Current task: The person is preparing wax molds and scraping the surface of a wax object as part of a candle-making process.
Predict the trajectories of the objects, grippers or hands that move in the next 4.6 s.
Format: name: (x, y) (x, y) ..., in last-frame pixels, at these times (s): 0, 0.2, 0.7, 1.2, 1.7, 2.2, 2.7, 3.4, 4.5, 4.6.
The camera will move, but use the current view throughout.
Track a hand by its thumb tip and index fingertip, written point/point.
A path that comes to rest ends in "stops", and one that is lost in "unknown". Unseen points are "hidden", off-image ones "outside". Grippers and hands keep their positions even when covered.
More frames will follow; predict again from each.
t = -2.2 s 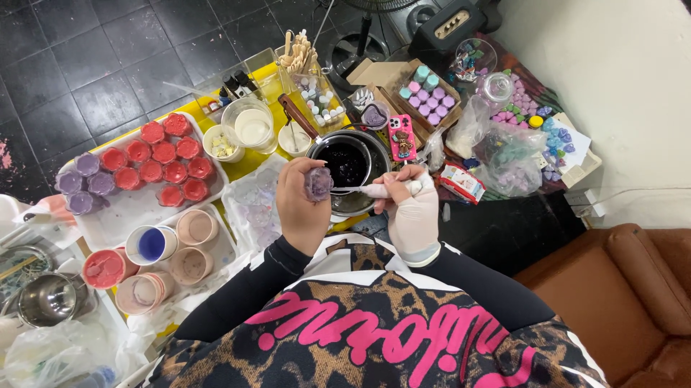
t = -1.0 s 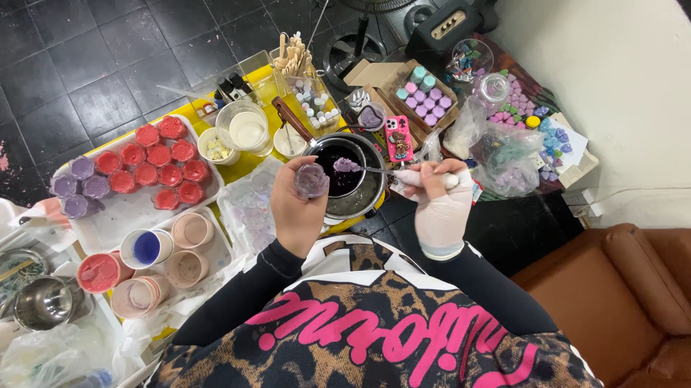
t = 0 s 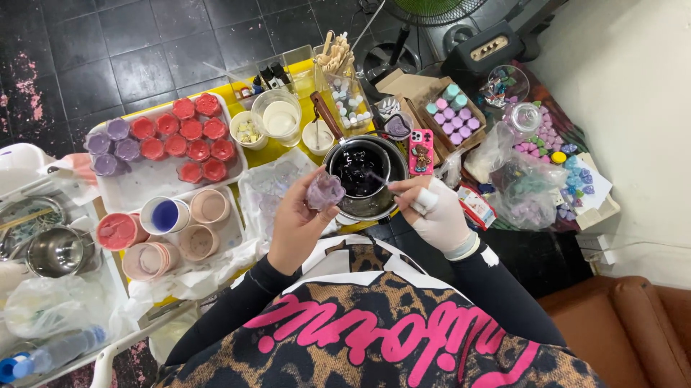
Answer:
purple flower-shaped wax mold: (325, 191) (325, 192) (316, 200) (306, 204) (305, 188) (302, 174) stops
white-handled metal scraping tool: (393, 189) (392, 191) (394, 193) (394, 182) (418, 182) (386, 187) (401, 208) (393, 186) (415, 175) (411, 170)
left hand: (337, 210)/(323, 169) (335, 211)/(317, 178) (299, 210)/(312, 187) (289, 214)/(303, 192) (288, 193)/(304, 175) (283, 177)/(302, 164) stops
right hand: (398, 204)/(405, 204) (399, 211)/(404, 209) (404, 210)/(410, 211) (406, 173)/(419, 165) (432, 176)/(448, 170) (395, 206)/(402, 206) (405, 223)/(413, 222) (405, 186)/(416, 181) (440, 165)/(449, 166) (431, 164)/(440, 161)

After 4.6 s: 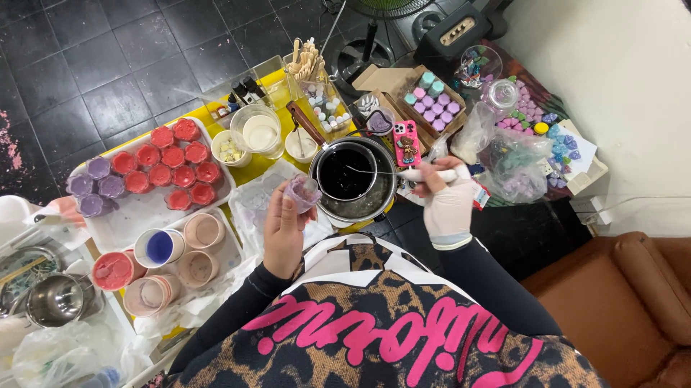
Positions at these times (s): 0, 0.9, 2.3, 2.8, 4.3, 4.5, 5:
purple flower-shaped wax mold: (302, 193) (316, 195) (339, 190) stops
white-handled metal scraping tool: (410, 175) (427, 166) (386, 224) (383, 228) (375, 226) (378, 226) (389, 227)
left hand: (288, 199)/(301, 183) (294, 186)/(315, 187) (320, 173)/(341, 182) (321, 173)/(342, 182) (319, 177)/(335, 178) stops
right hand: (430, 167)/(439, 162) (455, 173)/(465, 162) (386, 259)/(402, 262) (387, 258)/(400, 268) (374, 261)/(390, 258) (381, 257)/(398, 257) (391, 257)/(416, 262)

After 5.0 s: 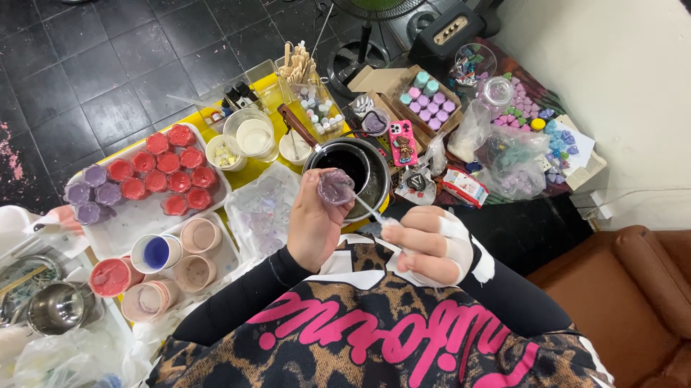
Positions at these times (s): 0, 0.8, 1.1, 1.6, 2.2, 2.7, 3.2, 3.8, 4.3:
purple flower-shaped wax mold: (336, 188) (343, 193) (346, 195) (343, 190) (347, 185) (343, 194) (350, 196) (348, 202) (344, 202)
white-handled metal scraping tool: (384, 222) (379, 220) (378, 219) (382, 218) (406, 210) (396, 214) (394, 220) (383, 223) (386, 223)
left hand: (310, 175)/(330, 174) (320, 179)/(332, 180) (326, 185)/(334, 179) (323, 183)/(336, 173) (339, 190)/(348, 161) (360, 211)/(352, 170) (372, 207)/(365, 187) (367, 215)/(362, 194) (367, 216)/(360, 194)
right hand: (388, 252)/(412, 255) (381, 254)/(398, 252) (380, 254)/(395, 251) (381, 253)/(397, 251) (421, 240)/(440, 238) (410, 241)/(428, 237) (391, 253)/(412, 252) (386, 254)/(400, 252) (390, 258)/(407, 254)

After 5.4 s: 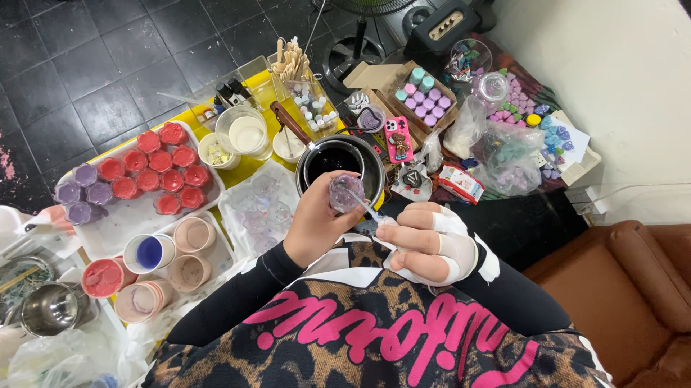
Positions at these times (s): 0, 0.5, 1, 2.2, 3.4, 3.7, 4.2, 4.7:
white-handled metal scraping tool: (382, 220) (381, 224) (382, 223) (381, 222) (402, 217) (395, 219) (388, 222) (380, 222)
left hand: (363, 209)/(355, 177) (363, 208)/(349, 186) (357, 213)/(349, 189) (362, 218)/(354, 196) (358, 210)/(334, 164) (355, 211)/(341, 163) (356, 211)/(345, 181) (355, 214)/(344, 183)
right hand: (383, 253)/(401, 251) (384, 257)/(402, 254) (384, 263)/(402, 256) (386, 261)/(404, 253) (417, 250)/(437, 240) (399, 257)/(420, 251) (389, 252)/(410, 254) (380, 253)/(398, 249)

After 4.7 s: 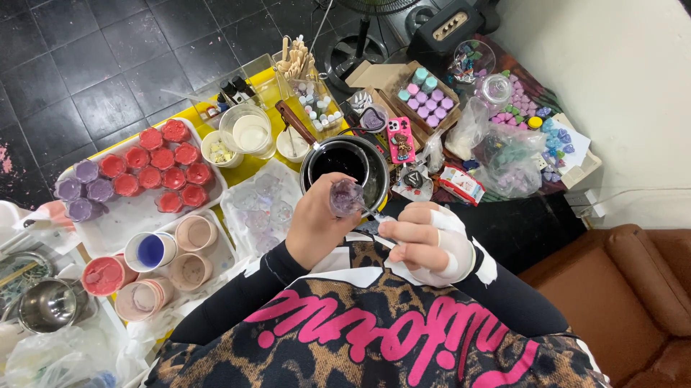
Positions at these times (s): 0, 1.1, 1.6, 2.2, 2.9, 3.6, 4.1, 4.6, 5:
purple flower-shaped wax mold: (345, 198) (343, 201) (342, 201) (342, 198) (344, 200) (347, 192) (350, 199) (338, 190) (323, 178)
white-handled metal scraping tool: (384, 220) (386, 223) (389, 222) (388, 218) (393, 218) (389, 222) (386, 219) (401, 199) (377, 206)
left hand: (358, 212)/(347, 180) (357, 215)/(351, 185) (355, 215)/(349, 186) (362, 212)/(347, 177) (360, 212)/(348, 177) (362, 210)/(346, 168) (367, 214)/(357, 180) (334, 202)/(339, 168) (310, 180)/(322, 153)
right hand: (384, 251)/(402, 247) (389, 258)/(409, 251) (395, 260)/(417, 251) (390, 252)/(412, 248) (396, 255)/(421, 249) (389, 261)/(412, 253) (381, 257)/(401, 250) (411, 228)/(435, 227) (377, 219)/(395, 234)

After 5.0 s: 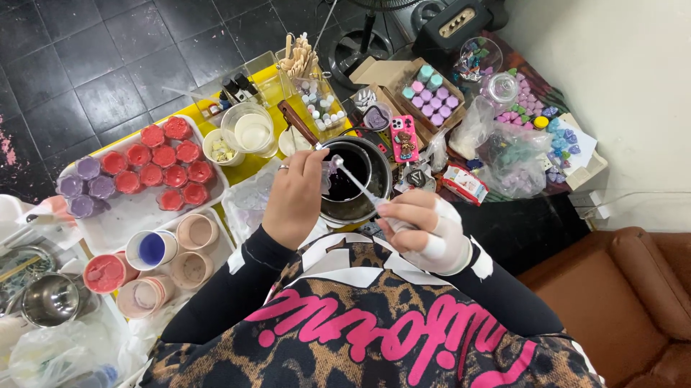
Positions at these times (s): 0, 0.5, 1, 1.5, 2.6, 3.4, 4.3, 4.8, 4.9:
purple flower-shaped wax mold: (326, 176) (328, 173) (326, 177) (329, 202) (333, 196) (337, 213) (330, 234) (313, 239) (307, 236)
white-handled metal scraping tool: (380, 205) (375, 202) (397, 199) (431, 174) (396, 213) (402, 195) (396, 201) (383, 193) (373, 194)
left hand: (312, 178)/(325, 150) (313, 173)/(320, 147) (317, 186)/(326, 153) (336, 216)/(324, 149) (317, 195)/(329, 161) (340, 232)/(318, 155) (338, 263)/(348, 184) (332, 258)/(323, 183) (327, 257)/(313, 183)
right hand: (380, 218)/(398, 233) (375, 218)/(393, 228) (395, 205)/(412, 208) (443, 180)/(471, 176) (400, 225)/(421, 234) (405, 209)/(425, 215) (402, 213)/(421, 229) (383, 197)/(390, 194) (370, 202)/(374, 197)

